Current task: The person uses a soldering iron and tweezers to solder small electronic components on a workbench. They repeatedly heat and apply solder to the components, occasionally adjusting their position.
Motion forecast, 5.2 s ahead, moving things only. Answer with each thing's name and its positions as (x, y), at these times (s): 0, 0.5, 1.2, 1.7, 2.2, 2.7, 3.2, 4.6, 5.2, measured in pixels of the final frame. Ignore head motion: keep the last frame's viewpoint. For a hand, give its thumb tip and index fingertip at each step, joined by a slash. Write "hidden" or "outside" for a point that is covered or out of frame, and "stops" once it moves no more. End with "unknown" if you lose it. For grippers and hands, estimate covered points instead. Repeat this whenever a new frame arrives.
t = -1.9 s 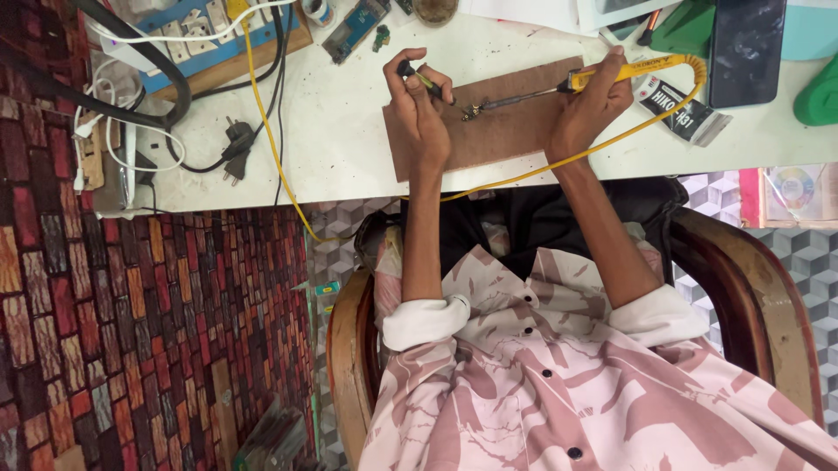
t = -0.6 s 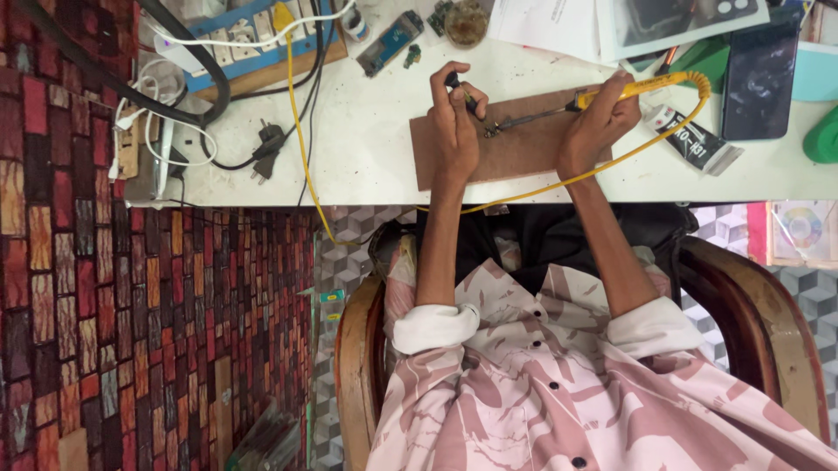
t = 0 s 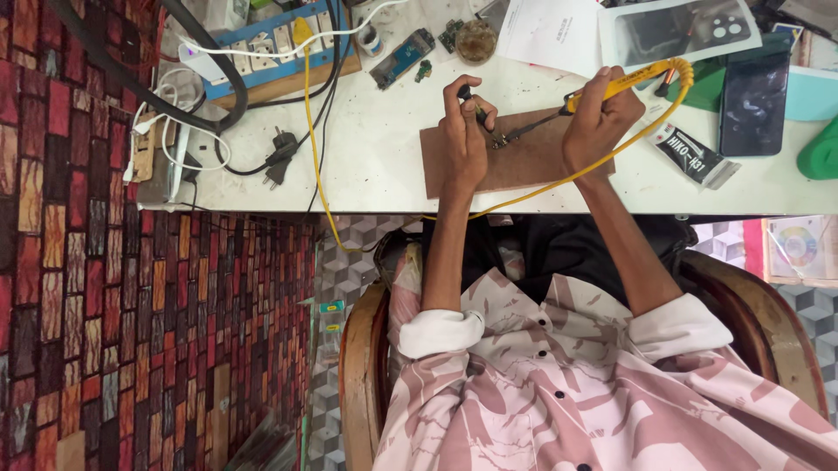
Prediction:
yellow soldering iron: (583, 101) (572, 98) (557, 90) (520, 95) (515, 104) (533, 101) (530, 106) (531, 93) (547, 92)
right hand: (605, 68)/(585, 102) (584, 63)/(581, 101) (565, 53)/(566, 91) (492, 99)/(509, 98) (495, 121)/(511, 107) (522, 125)/(528, 108) (517, 130)/(531, 109) (507, 112)/(541, 95) (519, 111)/(545, 95)

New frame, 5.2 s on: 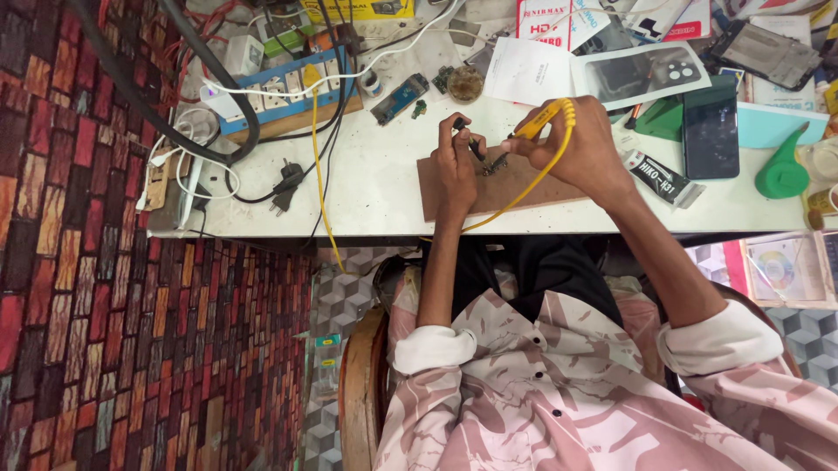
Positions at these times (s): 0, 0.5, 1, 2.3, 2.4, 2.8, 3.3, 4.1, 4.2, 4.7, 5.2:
yellow soldering iron: (529, 131) (539, 132) (543, 137) (556, 154) (556, 173) (538, 233) (531, 241) (578, 182) (586, 175) (620, 201) (608, 202)
black and green precision screwdriver: (471, 143) (477, 140) (475, 141) (455, 159) (452, 159) (450, 160) (452, 161) (436, 158) (437, 154) (433, 146) (430, 155)
small circuit board: (494, 166) (494, 166) (494, 166) (494, 166) (494, 166) (494, 166) (494, 166) (494, 166) (494, 166) (508, 153) (509, 155)
left hand: (463, 127)/(470, 120) (469, 125)/(473, 116) (467, 123)/(472, 114) (451, 146)/(456, 140) (440, 145)/(450, 138) (440, 150)/(451, 140) (437, 150)/(448, 140) (429, 207)/(452, 175) (454, 191)/(468, 167) (477, 162)/(473, 162) (477, 166)/(468, 159)
right hand: (505, 148)/(527, 134) (527, 127)/(542, 131) (530, 141)/(540, 127) (558, 152)/(564, 159) (563, 173)/(568, 184) (536, 231)/(542, 235) (525, 236)/(535, 243) (575, 183)/(586, 182) (586, 177)/(597, 176) (618, 201)/(626, 205) (606, 201)/(614, 203)

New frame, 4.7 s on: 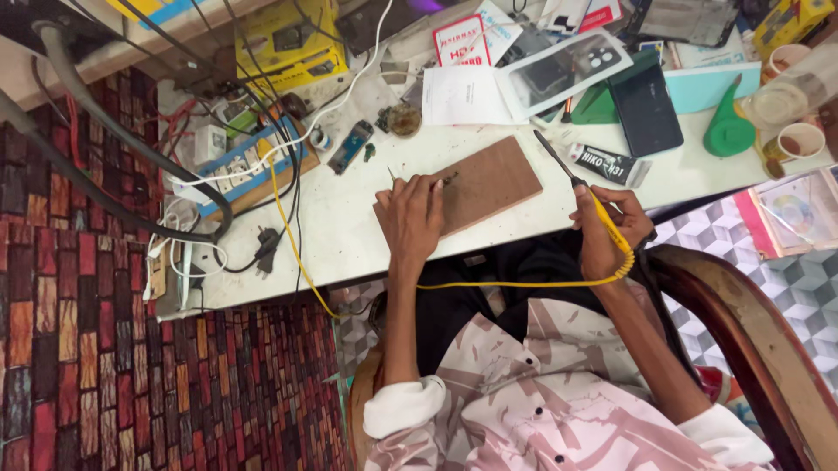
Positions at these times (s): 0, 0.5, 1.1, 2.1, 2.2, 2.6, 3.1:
yellow soldering iron: (584, 191) (574, 194) (553, 216) (443, 133) (447, 138) (449, 135) (452, 133)
black and green precision screwdriver: (394, 182) (397, 189) (404, 199) (380, 187) (383, 185) (392, 188) (400, 187)
left hand: (438, 186)/(436, 186) (442, 189)/(434, 183) (422, 207)/(397, 211) (373, 201)/(384, 213) (373, 203)/(384, 216) (380, 201)/(390, 210) (384, 196)/(393, 207)
right hand: (582, 192)/(592, 193) (571, 194)/(580, 193) (554, 219)/(560, 218) (430, 139)/(437, 127) (435, 143)/(443, 132) (439, 140)/(446, 129) (439, 135)/(446, 125)

